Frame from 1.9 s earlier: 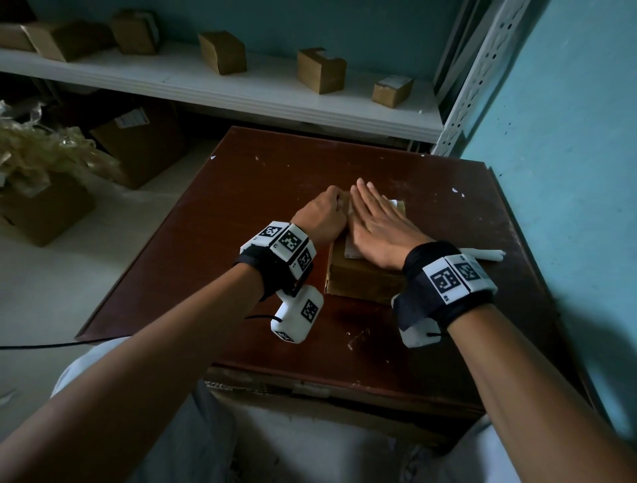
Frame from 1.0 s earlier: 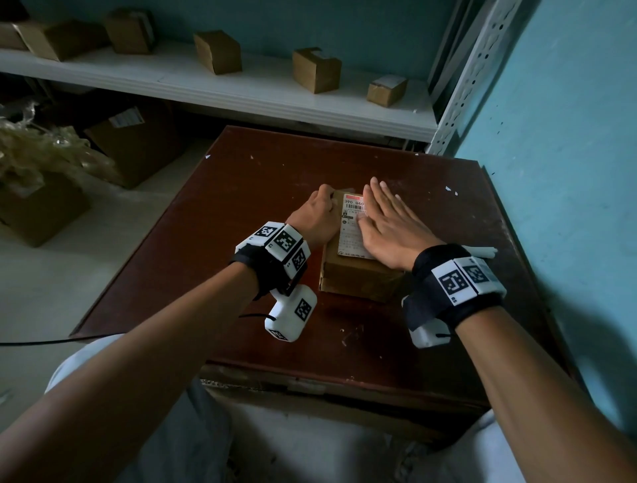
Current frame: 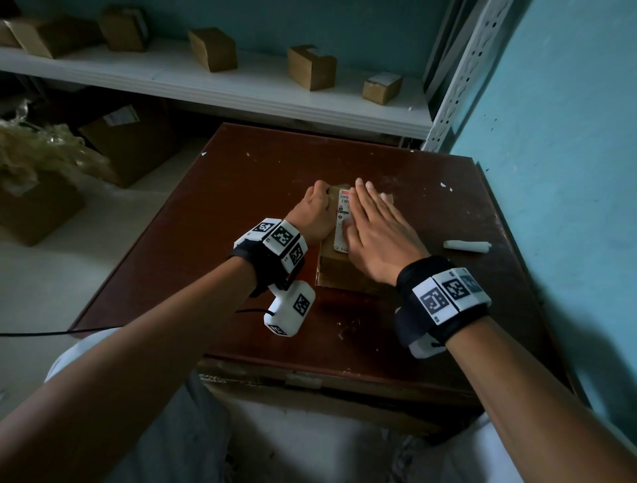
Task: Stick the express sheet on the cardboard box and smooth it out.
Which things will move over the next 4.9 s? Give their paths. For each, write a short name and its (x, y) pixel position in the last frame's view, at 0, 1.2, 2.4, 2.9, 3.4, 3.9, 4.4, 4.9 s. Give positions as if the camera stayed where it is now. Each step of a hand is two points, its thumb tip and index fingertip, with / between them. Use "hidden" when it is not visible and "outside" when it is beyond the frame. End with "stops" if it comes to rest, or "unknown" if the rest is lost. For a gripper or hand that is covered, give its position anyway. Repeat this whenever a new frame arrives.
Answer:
right hand: (346, 219)/(353, 186) (333, 215)/(340, 183) (364, 215)/(373, 185) (341, 217)/(348, 185) (336, 214)/(343, 183) (346, 206)/(351, 181) (367, 212)/(376, 184) (358, 220)/(368, 189)

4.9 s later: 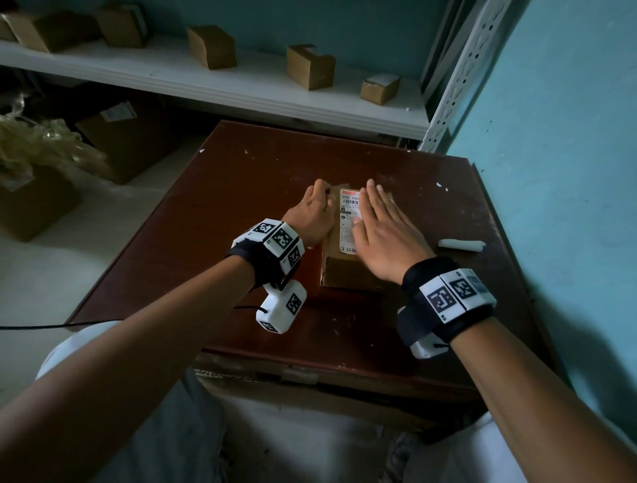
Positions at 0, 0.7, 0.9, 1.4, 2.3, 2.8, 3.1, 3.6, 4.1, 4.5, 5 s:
right hand: (355, 217)/(365, 187) (337, 214)/(343, 185) (339, 210)/(345, 183) (362, 203)/(370, 179) (355, 222)/(360, 191) (340, 221)/(342, 190) (340, 213)/(343, 187) (360, 204)/(366, 179) (371, 217)/(377, 187) (351, 225)/(354, 191) (340, 229)/(346, 194)

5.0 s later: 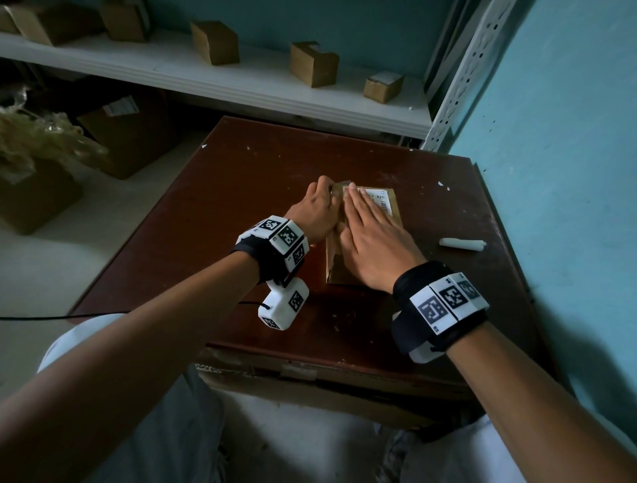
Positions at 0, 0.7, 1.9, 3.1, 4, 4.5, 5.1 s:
left hand: (340, 196)/(334, 191) (335, 200)/(332, 187) (340, 188)/(335, 193) (341, 187)/(337, 195) (340, 185)/(337, 191) (339, 186)/(337, 191) (329, 182)/(330, 188)
right hand: (341, 226)/(348, 191) (343, 206)/(345, 181) (377, 207)/(384, 181) (341, 213)/(347, 184) (365, 201)/(372, 177) (382, 205)/(388, 183) (382, 202)/(373, 202)

